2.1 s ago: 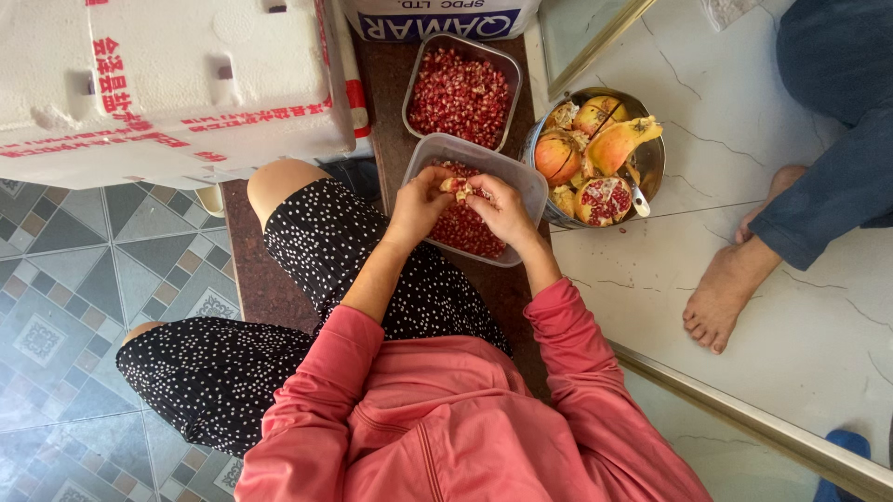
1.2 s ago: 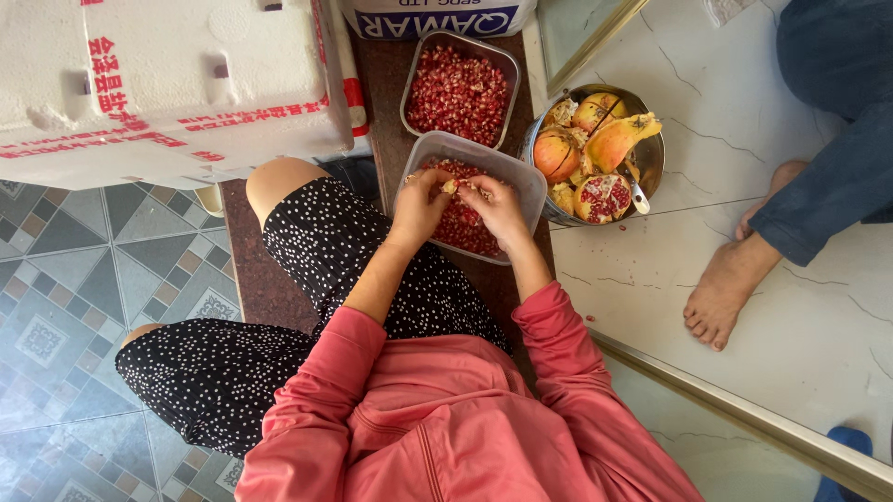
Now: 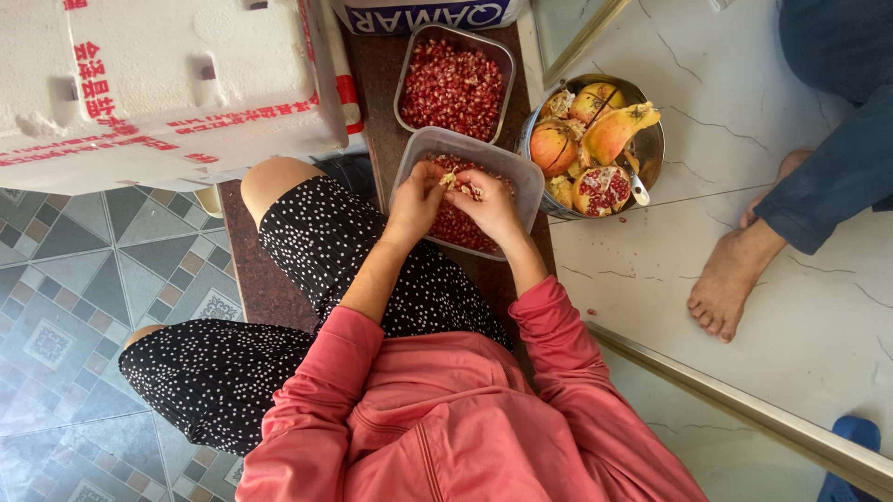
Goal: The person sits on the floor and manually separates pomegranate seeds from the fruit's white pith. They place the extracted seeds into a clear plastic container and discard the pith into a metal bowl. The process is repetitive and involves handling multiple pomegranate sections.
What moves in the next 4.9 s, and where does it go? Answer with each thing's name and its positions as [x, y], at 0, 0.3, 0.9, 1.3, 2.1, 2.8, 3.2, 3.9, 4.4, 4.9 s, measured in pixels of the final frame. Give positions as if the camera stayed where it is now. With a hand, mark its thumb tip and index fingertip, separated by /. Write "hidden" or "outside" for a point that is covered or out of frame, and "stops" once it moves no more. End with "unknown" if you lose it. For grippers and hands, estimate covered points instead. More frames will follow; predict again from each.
pomegranate section with red seeds and pith: [456, 184] [456, 188] [459, 196] [463, 195] [468, 195] [469, 189] [471, 193] [480, 196] [470, 211] [473, 209]
left hand: [441, 186]/[441, 174] [439, 187]/[444, 177] [445, 193]/[451, 184] [446, 195]/[448, 181] [447, 190]/[445, 175] [449, 192]/[454, 184] [444, 178]/[445, 162] [450, 182]/[453, 169] [491, 136]/[497, 124] [503, 119]/[510, 108]
right hand: [449, 193]/[453, 179] [456, 190]/[454, 181] [460, 191]/[455, 188] [465, 188]/[460, 185] [469, 188]/[465, 185] [473, 179]/[470, 175] [472, 185]/[468, 181] [489, 177]/[472, 176] [458, 207]/[452, 206] [463, 202]/[459, 205]

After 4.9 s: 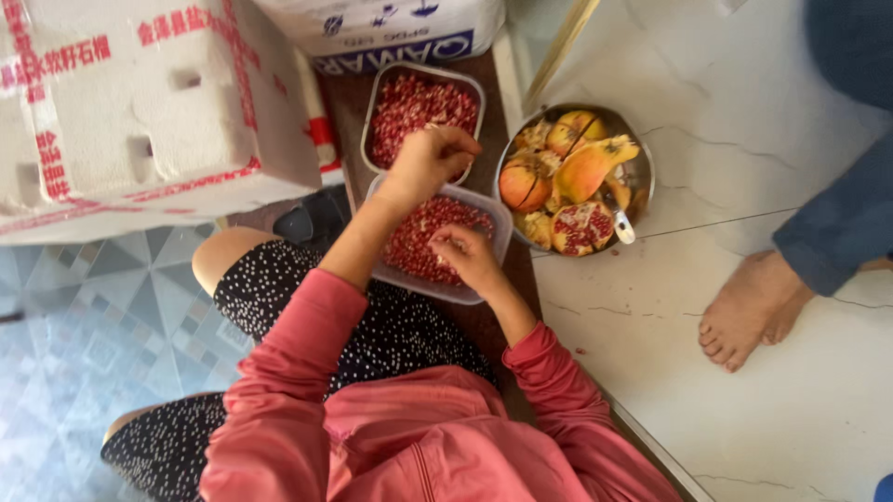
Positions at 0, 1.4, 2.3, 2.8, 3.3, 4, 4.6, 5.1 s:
pomegranate section with red seeds and pith: [446, 250] [459, 252] [459, 245] stops
left hand: [465, 162]/[473, 149] [394, 234]/[393, 236] [393, 228]/[394, 230] [397, 230]/[400, 233] [399, 222]/[395, 217] [401, 213]/[403, 211] [522, 134]/[534, 130] [564, 127]/[568, 121]
right hand: [434, 244]/[432, 245] [465, 235]/[457, 235] [468, 229]/[460, 230] [468, 229]/[460, 230] [466, 230]/[458, 232] [467, 227]/[459, 230] [473, 238]/[461, 238] [474, 233]/[463, 233]

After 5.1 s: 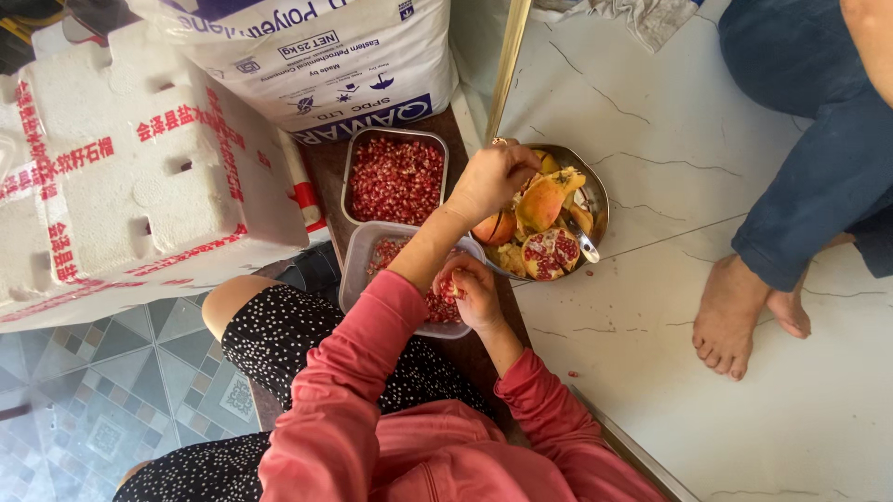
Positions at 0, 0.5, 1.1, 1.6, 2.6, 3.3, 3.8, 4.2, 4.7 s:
pomegranate section with red seeds and pith: [449, 287] [447, 286] [419, 287] [421, 281] [430, 283] [428, 282] [427, 282] [423, 282] [430, 276]
left hand: [526, 175]/[529, 169] [464, 243]/[461, 234] [412, 304]/[408, 281] [408, 290]/[405, 272] [406, 278]/[406, 266] [402, 286]/[404, 270] [398, 286]/[385, 267] [396, 282]/[391, 267] [407, 281]/[403, 271]
right hand: [457, 274]/[447, 275] [453, 270]/[438, 266] [428, 270]/[415, 258] [423, 292]/[415, 262] [414, 289]/[420, 270] [413, 288]/[417, 266] [414, 282]/[415, 266] [419, 285]/[411, 269] [419, 278]/[415, 263]

